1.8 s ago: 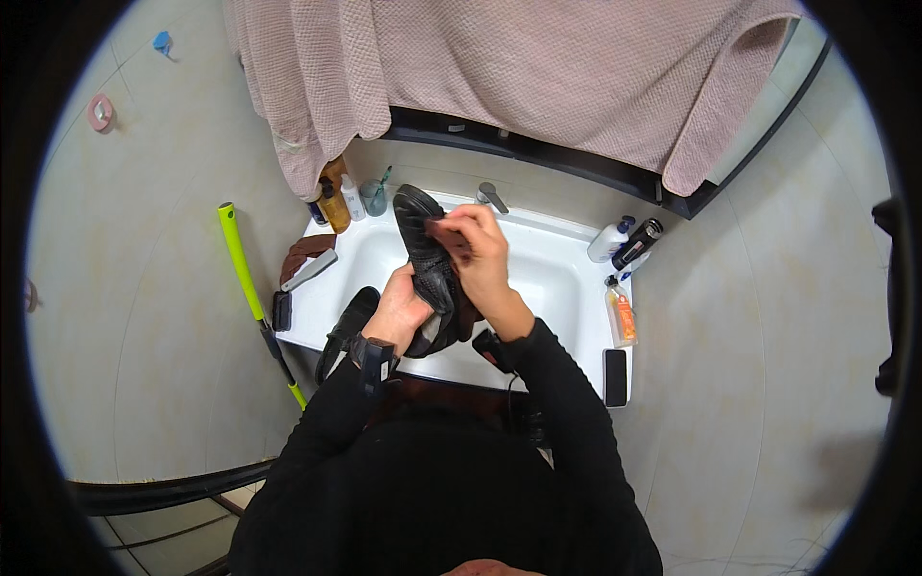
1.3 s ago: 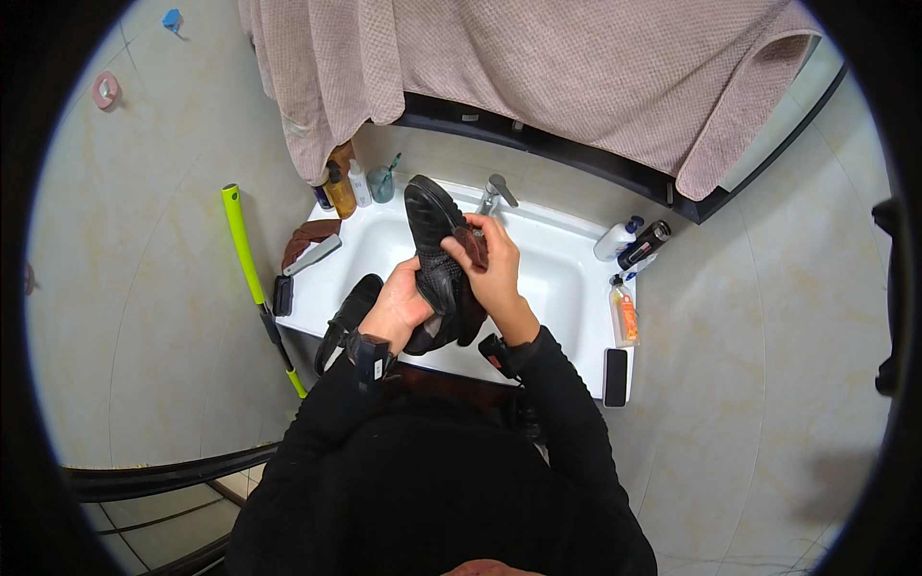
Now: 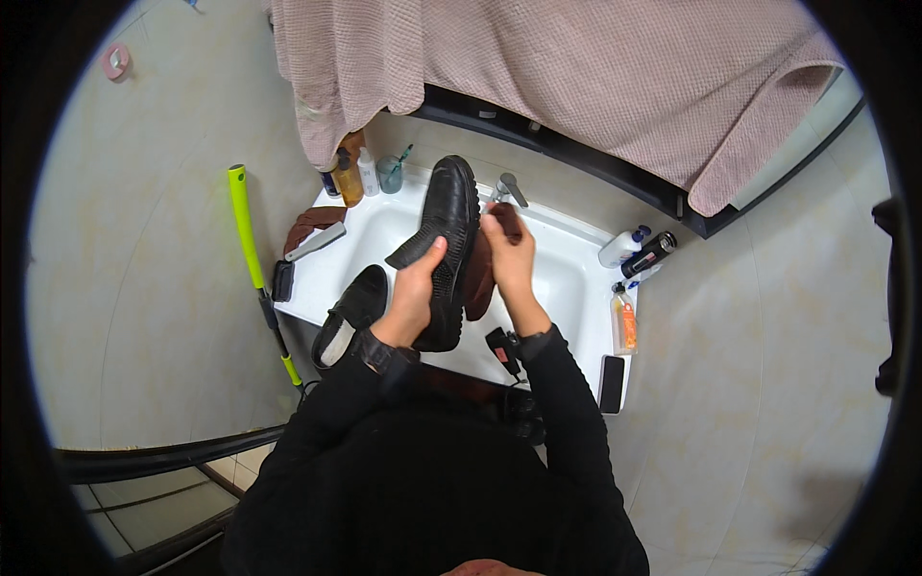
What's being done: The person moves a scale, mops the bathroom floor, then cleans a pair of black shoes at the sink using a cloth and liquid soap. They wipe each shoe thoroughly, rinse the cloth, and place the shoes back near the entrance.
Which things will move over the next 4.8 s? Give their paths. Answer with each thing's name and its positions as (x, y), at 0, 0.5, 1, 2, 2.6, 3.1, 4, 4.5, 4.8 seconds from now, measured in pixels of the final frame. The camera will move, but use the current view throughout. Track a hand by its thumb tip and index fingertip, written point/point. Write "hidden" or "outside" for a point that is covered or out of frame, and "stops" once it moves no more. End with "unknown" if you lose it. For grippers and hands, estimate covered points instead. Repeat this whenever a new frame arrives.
black leather shoe: (445, 252) (442, 258) (454, 246) (419, 204) (417, 229) (435, 211) (443, 216) (449, 192) (443, 192)
brown cloth: (486, 262) (449, 259) (465, 229) (478, 305) (477, 225) (518, 249) (490, 274) (497, 282) (481, 289)
left hand: (439, 240)/(456, 237) (420, 229)/(442, 223) (419, 221)/(448, 214) (378, 193)/(420, 182) (462, 228)/(479, 218) (446, 202)/(472, 196) (410, 189)/(445, 182) (368, 184)/(395, 166) (377, 185)/(401, 167)
right hand: (488, 215)/(492, 209) (458, 278)/(444, 252) (443, 253)/(441, 214) (473, 280)/(479, 247) (482, 225)/(481, 212) (496, 244)/(495, 219) (489, 257)/(489, 227) (498, 283)/(500, 263) (491, 259)/(483, 244)

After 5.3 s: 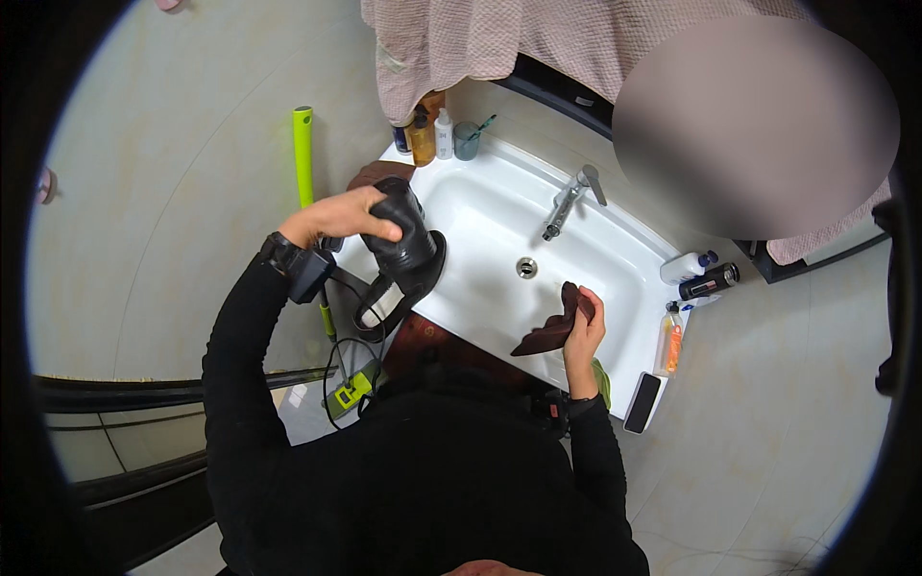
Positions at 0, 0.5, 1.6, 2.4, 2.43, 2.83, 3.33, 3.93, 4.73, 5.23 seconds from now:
black leather shoe: (401, 230) (370, 247) (494, 255) (529, 459) (526, 464) (489, 526) (420, 551) (411, 575) (385, 547) (413, 531)
black leather shoe: (403, 289) (403, 289) (525, 317) (496, 506) (494, 510) (456, 546) (414, 555) outside (342, 553) (373, 528)
brown cloth: (556, 324) (550, 328) (450, 376) (437, 443) (437, 446) (422, 484) (410, 512) (371, 521) (324, 528) (347, 493)
left hand: (394, 236)/(398, 227) (335, 289)/(342, 290) (451, 297)/(458, 288) (476, 447)/(482, 449) (474, 455)/(480, 457) (435, 505)/(448, 516) (403, 517)/(402, 519) (368, 539)/(386, 544) (374, 530)/(384, 531) (410, 526)/(421, 524)
right hand: (582, 304)/(583, 290) (569, 308)/(568, 295) (462, 338)/(454, 327) (486, 446)/(468, 438) (486, 452)/(467, 444) (455, 500)/(441, 491) (409, 538)/(415, 532) (379, 558)/(365, 545) (328, 539)/(338, 536) (340, 504)/(341, 494)

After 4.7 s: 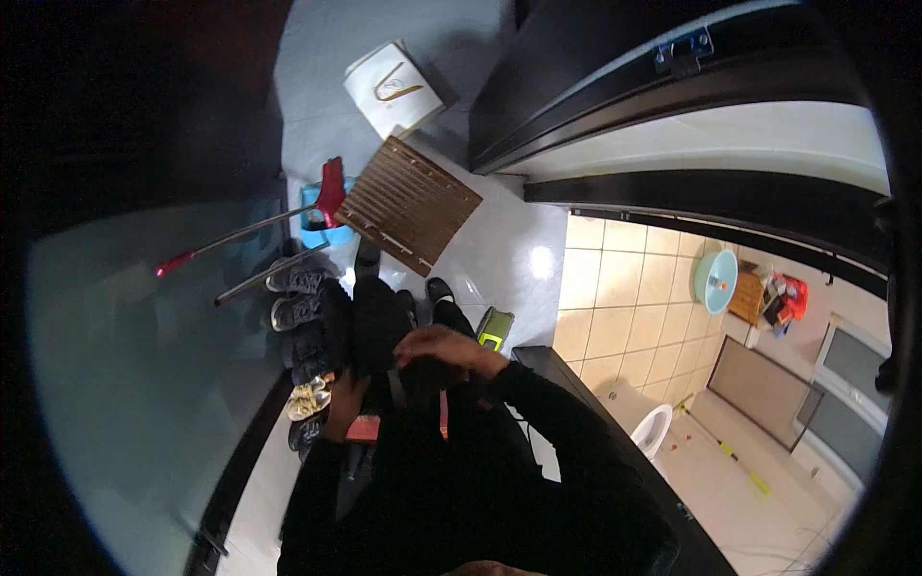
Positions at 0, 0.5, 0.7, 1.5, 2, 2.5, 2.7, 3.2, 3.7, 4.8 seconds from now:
black leather shoe: (336, 328) (329, 343) (328, 338) (336, 270) hidden hidden hidden hidden hidden (765, 311)
black leather shoe: (379, 328) (355, 369) (353, 366) (362, 305) hidden hidden hidden hidden hidden (754, 336)
brown cloth: (429, 374) (433, 264) (431, 260) (571, 340) (657, 379) (685, 377) (688, 385) (696, 380) (709, 391) (659, 419)
wooden folding stool: (409, 204) (408, 209) (410, 208) (578, 312) (674, 347) (708, 351) (712, 366) (710, 369) (722, 387) (674, 418)
left hand: (367, 379)/(356, 366) (337, 384)/(328, 373) (340, 383)/(329, 372) (326, 312)/(315, 291) (393, 270)/(388, 245) (631, 256)/(628, 240) (676, 269)/(673, 258) (704, 282)/(700, 273) (738, 297)/(736, 293) (764, 316)/(762, 311)
right hand: (413, 352)/(404, 352) (434, 237)/(441, 240) (433, 234)/(433, 236) (580, 318)/(581, 328) (678, 362)/(672, 366) (704, 378)/(696, 378) (708, 390)/(701, 388) (706, 386)/(706, 379) (714, 407)/(711, 401) (657, 426)/(655, 427)

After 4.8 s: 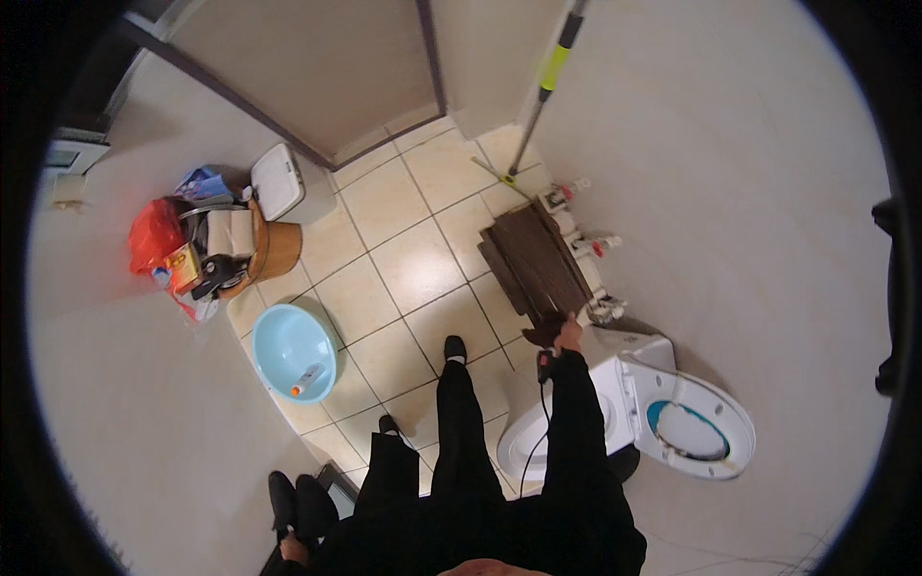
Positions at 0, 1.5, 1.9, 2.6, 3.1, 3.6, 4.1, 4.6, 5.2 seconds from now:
black leather shoe: (282, 505) (263, 192) stops
black leather shoe: (316, 511) (291, 187) (294, 188) (295, 183) (287, 174) stops
brown cloth: (545, 331) (488, 438) (473, 440) (475, 431) (446, 457) (400, 519) (349, 512) (330, 513) outside
wooden folding stool: (536, 262) (538, 281) stops
left hand: (299, 531)/(298, 528) (279, 205)/(276, 205) (282, 209)/(281, 212) (293, 199)/(281, 208) (268, 237)/(268, 236) (390, 382)/(390, 380) (505, 512)/(502, 508) outside outside
right hand: (559, 329)/(563, 317) (515, 409)/(502, 415) (499, 418)/(491, 423) (499, 407)/(492, 409) (479, 446)/(471, 442) (423, 518)/(421, 512) (363, 521)/(361, 517) (340, 527)/(338, 520) outside

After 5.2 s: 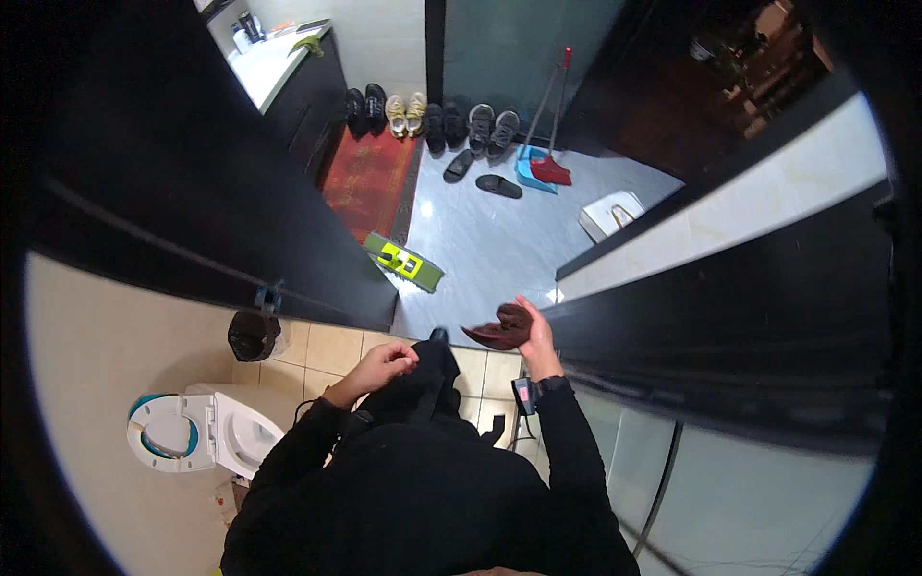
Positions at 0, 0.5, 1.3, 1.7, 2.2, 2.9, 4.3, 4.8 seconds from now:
brown cloth: (501, 328) (465, 196) (495, 109) (515, 112) (478, 96) (410, 99) (456, 103) (469, 113)
lime green flat mop: (402, 262) (402, 262) (402, 262) (241, 285) (277, 267) (524, 264) (296, 412) (346, 362)
left hand: (411, 360)/(415, 358) (460, 217)/(454, 197) (327, 206)/(324, 210) (250, 232)/(247, 258) (254, 190)/(260, 196) (448, 119)/(459, 123) (266, 391)/(273, 406) (266, 382)/(260, 389)
right hand: (525, 302)/(515, 298) (476, 171)/(458, 174) (490, 95)/(482, 104) (506, 101)/(506, 110) (465, 88)/(465, 97) (394, 99)/(395, 107) (452, 99)/(451, 106) (452, 104)/(448, 110)

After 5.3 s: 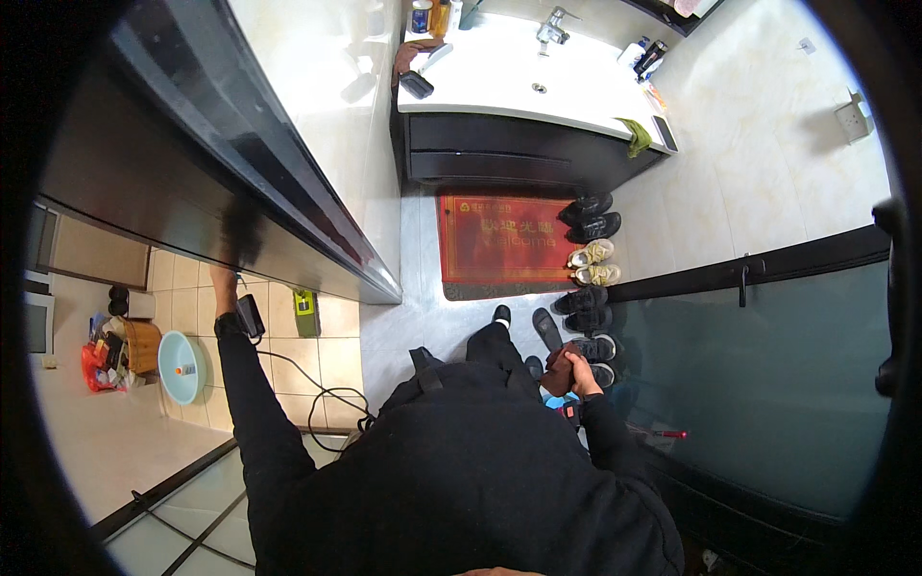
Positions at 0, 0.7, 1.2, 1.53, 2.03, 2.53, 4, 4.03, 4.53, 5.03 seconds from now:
brown cloth: (559, 370) (568, 292) (566, 127) (535, 94) (544, 83) (552, 81) (548, 90) (548, 92) (543, 90) (534, 86)
lime green flat mop: (304, 307) (328, 307) hidden hidden hidden hidden hidden hidden hidden hidden
left hand: (232, 250)/(224, 237) (393, 338)/(395, 335) (561, 131)/(557, 126) (532, 87)/(533, 88) (539, 74)/(542, 77) (548, 70)/(545, 72) (534, 100)/(527, 101) (532, 99)/(525, 102) (538, 82)/(537, 83) (536, 82)/(532, 87)
right hand: (568, 351)/(561, 349) (585, 271)/(574, 272) (576, 123)/(573, 115) (597, 75)/(590, 78) (598, 16)/(577, 17) (556, 75)/(549, 82) (557, 70)/(552, 70) (557, 72)/(552, 72) (553, 84)/(544, 83) (539, 85)/(537, 87)

